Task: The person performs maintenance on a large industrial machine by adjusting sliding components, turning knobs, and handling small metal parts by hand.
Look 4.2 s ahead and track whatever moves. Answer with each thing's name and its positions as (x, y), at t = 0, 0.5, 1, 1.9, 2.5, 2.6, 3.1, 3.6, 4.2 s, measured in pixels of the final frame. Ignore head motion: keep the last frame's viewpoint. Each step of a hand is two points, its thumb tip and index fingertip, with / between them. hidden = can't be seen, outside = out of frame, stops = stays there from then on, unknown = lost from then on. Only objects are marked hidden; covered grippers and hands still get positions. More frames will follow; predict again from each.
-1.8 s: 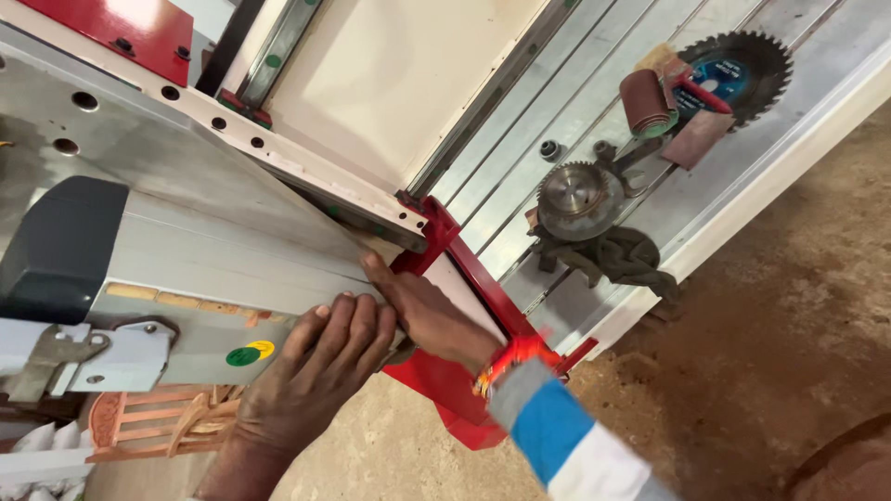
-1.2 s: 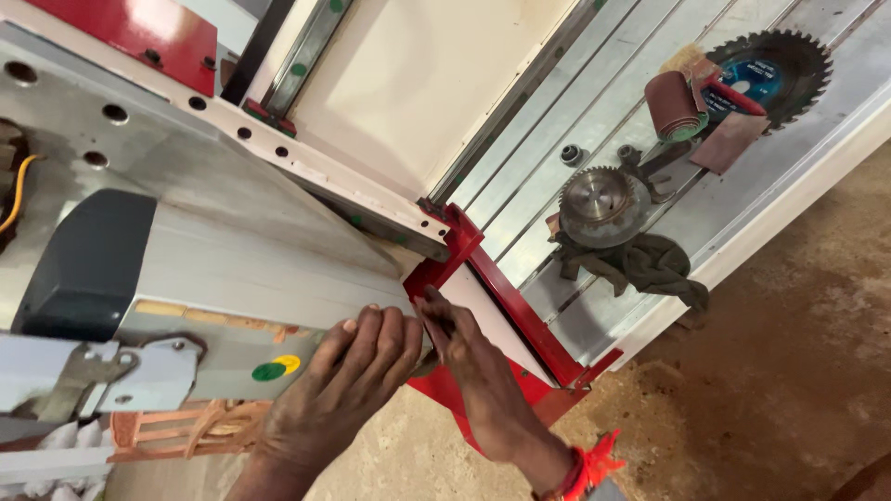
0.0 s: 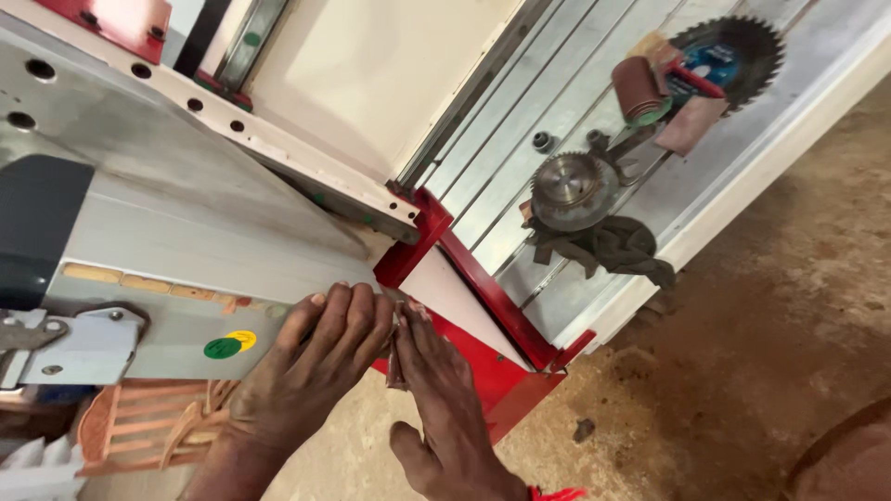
folded brown sandpaper piece: (397, 355) (430, 317) (417, 365) (420, 366) (384, 394) (411, 376) (381, 393) hidden hidden
left hand: (357, 345)/(376, 292) (351, 294)/(379, 249) (349, 298)/(369, 259) (374, 312)/(366, 278) (365, 355)/(346, 314) (375, 362)/(345, 315) (365, 363)/(377, 324) (369, 354)/(386, 305) (374, 365)/(381, 320)
right hand: (387, 412)/(412, 313) (434, 371)/(433, 281) (423, 389)/(435, 341) (403, 386)/(439, 353) (383, 400)/(412, 399) (402, 389)/(436, 379) (381, 398)/(406, 404) (405, 367)/(473, 332) (417, 366)/(441, 373)

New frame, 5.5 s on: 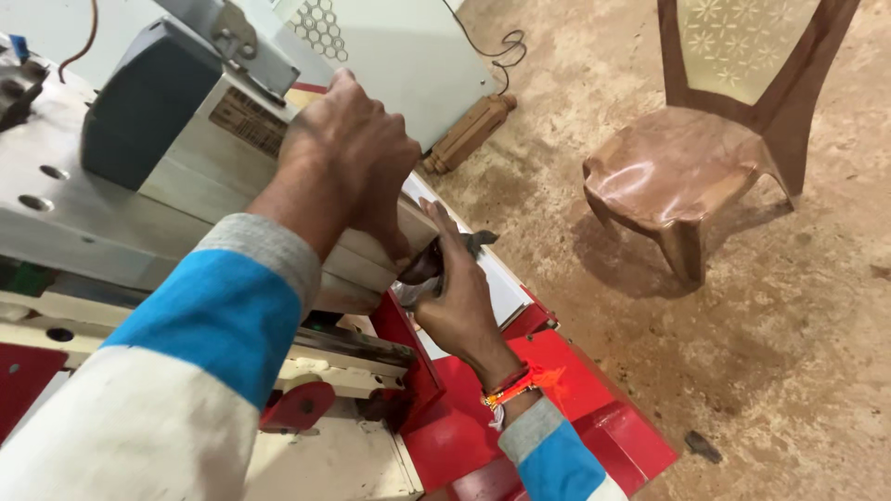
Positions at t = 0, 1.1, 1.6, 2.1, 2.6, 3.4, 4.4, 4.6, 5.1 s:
folded brown sandpaper piece: hidden (416, 277) (417, 275) (418, 273) (419, 271) (417, 234) (449, 278) (435, 259) (442, 266)
left hand: (394, 274)/(338, 180) (391, 256)/(349, 174) (397, 287)/(370, 202) (386, 282)/(352, 202) (387, 278)/(335, 205) (376, 282)/(299, 232) (401, 278)/(324, 228) (408, 282)/(335, 216) (400, 269)/(331, 213)
right hand: (426, 308)/(432, 210) (423, 329)/(421, 220) (432, 294)/(430, 191) (452, 308)/(424, 211) (432, 328)/(408, 220) (435, 292)/(408, 203) (456, 261)/(452, 248) (442, 236)/(437, 222) (439, 254)/(427, 243)

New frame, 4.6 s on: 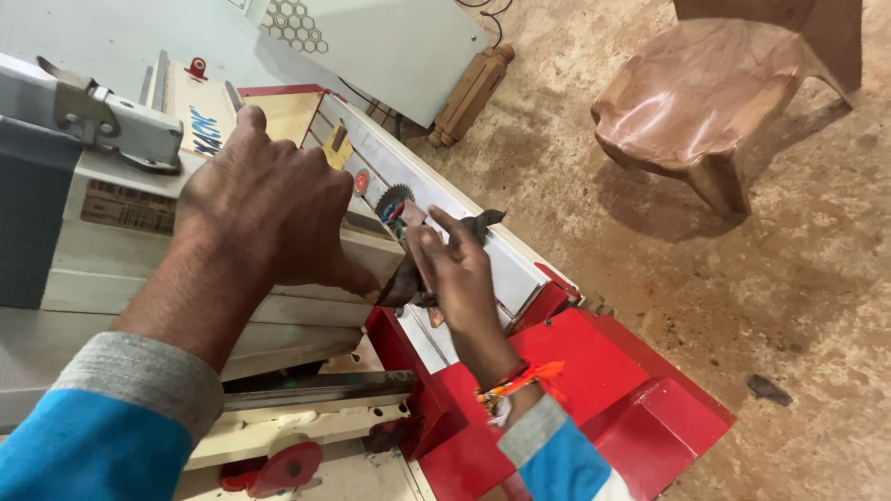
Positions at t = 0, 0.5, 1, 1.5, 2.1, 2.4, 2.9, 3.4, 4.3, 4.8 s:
folded brown sandpaper piece: (422, 260) (423, 273) (402, 243) (397, 236) (397, 238) (401, 236) (412, 258) (420, 260) (418, 246) (529, 258)
left hand: (374, 303)/(284, 241) (364, 289)/(281, 237) (351, 292)/(250, 243) (355, 292)/(261, 240) (358, 296)/(268, 242) (361, 271)/(267, 233) (360, 264)/(261, 246) (372, 288)/(277, 236) (373, 299)/(276, 254) (365, 288)/(269, 249)
right hand: (424, 236)/(422, 218) (415, 261)/(407, 247) (407, 246)/(399, 246) (399, 221)/(389, 232) (393, 218)/(385, 215) (398, 218)/(389, 228) (404, 241)/(405, 230) (421, 250)/(421, 233) (422, 246)/(414, 245) (536, 236)/(524, 221)

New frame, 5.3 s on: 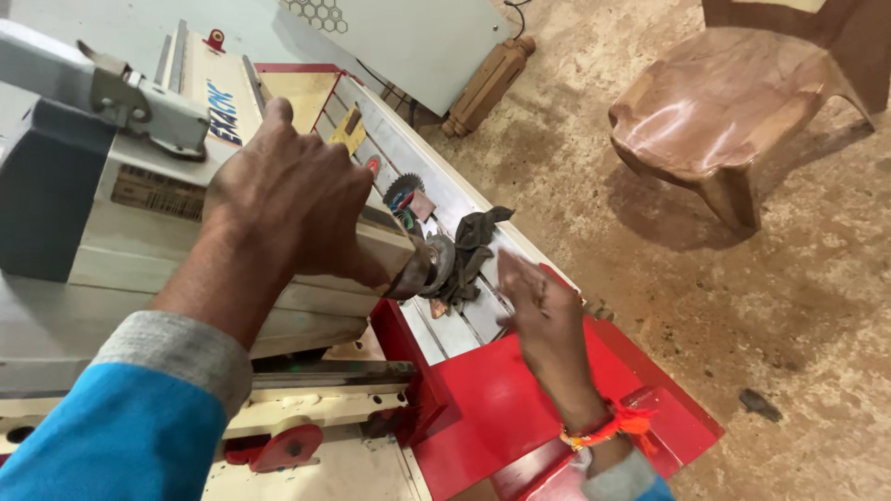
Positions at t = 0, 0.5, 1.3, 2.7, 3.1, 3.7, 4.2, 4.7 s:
folded brown sandpaper piece: (510, 278) (447, 289) (436, 281) (421, 295) (425, 292) (431, 287) (435, 284) (430, 256)
left hand: (384, 287)/(289, 234) (401, 309)/(315, 240) (387, 307)/(329, 224) (388, 274)/(320, 239) (392, 285)/(331, 230) (402, 297)/(311, 242) (398, 291)/(320, 226) (392, 289)/(311, 228)
right hand: (510, 273)/(503, 248) (449, 322)/(462, 251) (440, 307)/(446, 233) (426, 305)/(438, 250) (440, 282)/(428, 222) (445, 295)/(433, 231) (446, 302)/(446, 236) (454, 299)/(437, 215)

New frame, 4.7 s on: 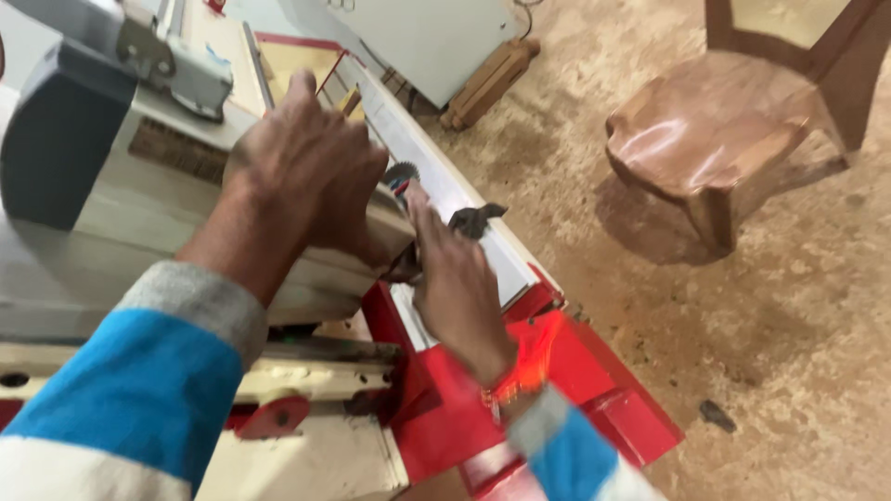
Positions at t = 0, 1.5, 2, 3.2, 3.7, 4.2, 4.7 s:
folded brown sandpaper piece: (416, 239) (417, 244) (432, 255) (420, 293) (426, 278) (493, 276) (484, 273)
left hand: (380, 267)/(307, 203) (375, 263)/(298, 215) (379, 283)/(298, 225) (390, 280)/(349, 180) (389, 280)/(354, 177) (385, 267)/(324, 200) (381, 188)/(364, 195)
right hand: (437, 281)/(425, 201) (430, 261)/(417, 221) (426, 270)/(427, 230) (407, 318)/(436, 258) (415, 303)/(442, 242) (513, 283)/(489, 266) (507, 269)/(496, 268)

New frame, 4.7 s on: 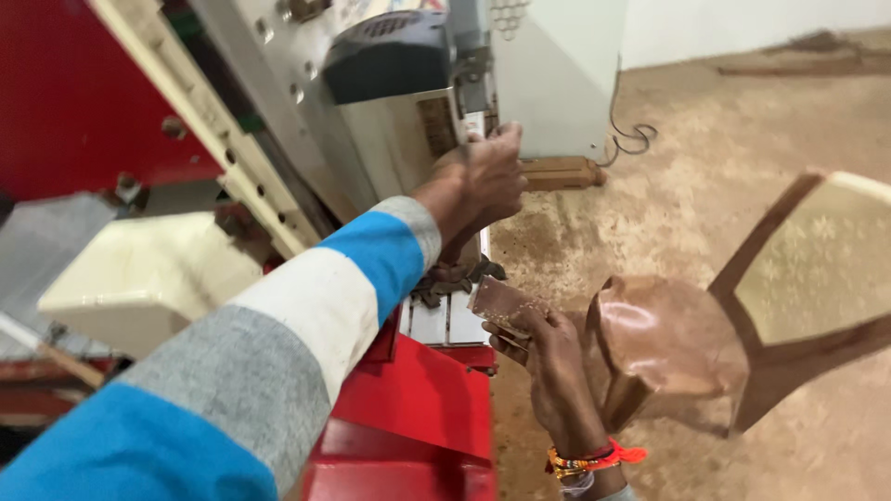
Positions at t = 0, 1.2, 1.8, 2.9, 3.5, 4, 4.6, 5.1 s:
folded brown sandpaper piece: (504, 305) (474, 351) (452, 294) (448, 270) (434, 264) (438, 283) (436, 275) (443, 273)
left hand: (481, 195)/(465, 190) (487, 346)/(472, 338) (481, 306)/(431, 297) (459, 272)/(430, 249) (446, 272)/(436, 259) (459, 282)/(447, 265) (453, 276)/(446, 267) (456, 278)/(456, 257)
right hand: (524, 314)/(512, 308) (502, 240)/(503, 137) (444, 171)/(445, 120) (422, 144)/(451, 89) (421, 154)/(455, 96) (405, 143)/(456, 106) (391, 148)/(423, 120) (401, 136)/(431, 123)

